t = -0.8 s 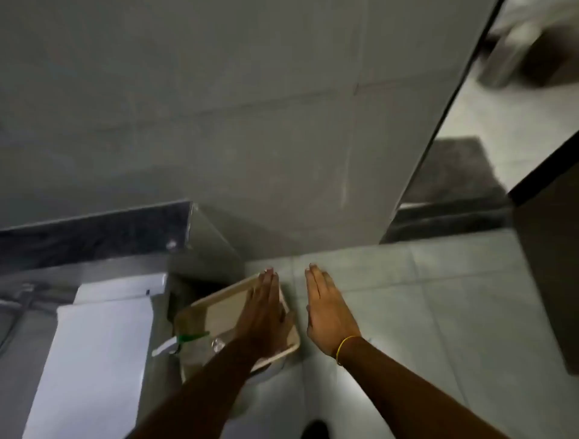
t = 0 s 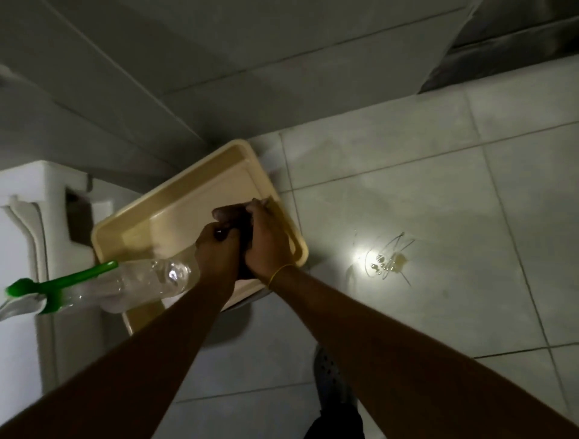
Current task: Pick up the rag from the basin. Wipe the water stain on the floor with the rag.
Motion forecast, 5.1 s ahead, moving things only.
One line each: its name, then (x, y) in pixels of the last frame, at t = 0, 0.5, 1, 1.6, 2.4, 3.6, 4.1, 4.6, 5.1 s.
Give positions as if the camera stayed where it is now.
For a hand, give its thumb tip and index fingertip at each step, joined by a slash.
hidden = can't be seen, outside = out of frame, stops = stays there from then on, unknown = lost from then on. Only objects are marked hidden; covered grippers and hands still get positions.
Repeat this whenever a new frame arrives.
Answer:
red checkered rag: (239, 232) (397, 263) (411, 284) (420, 314) (389, 311) (389, 281) (434, 246) (393, 298) (415, 231)
left hand: (237, 233)/(234, 227) (396, 269)/(393, 266) (368, 293)/(348, 269) (371, 300)/(346, 269) (374, 324)/(346, 271) stops
right hand: (242, 233)/(246, 221) (414, 280)/(413, 258) (387, 287)/(405, 267) (399, 324)/(414, 301) (373, 328)/(377, 302) (375, 298)/(385, 273) (410, 249)/(431, 231) (381, 314)/(384, 289) (392, 244)/(408, 223)

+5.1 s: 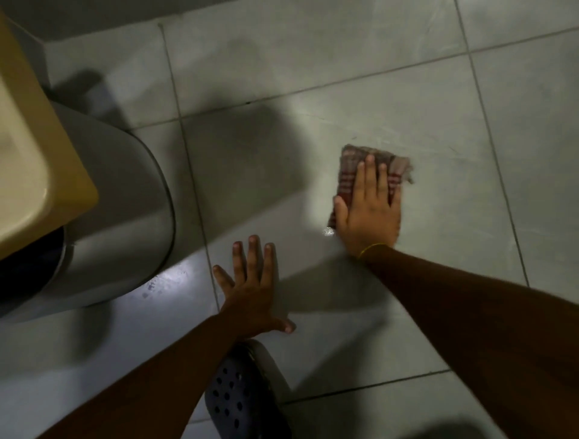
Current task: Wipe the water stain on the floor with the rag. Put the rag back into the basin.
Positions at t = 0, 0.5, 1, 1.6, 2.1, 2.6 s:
red checkered rag: (369, 184) (424, 249) (333, 291) (355, 302) outside outside
left hand: (298, 332)/(265, 246) (296, 331)/(263, 246) (296, 327)/(263, 244) (352, 312)/(337, 281) outside outside
right hand: (334, 203)/(359, 171) (389, 265)/(415, 233) (315, 319)/(325, 278) (350, 307)/(352, 303) unknown

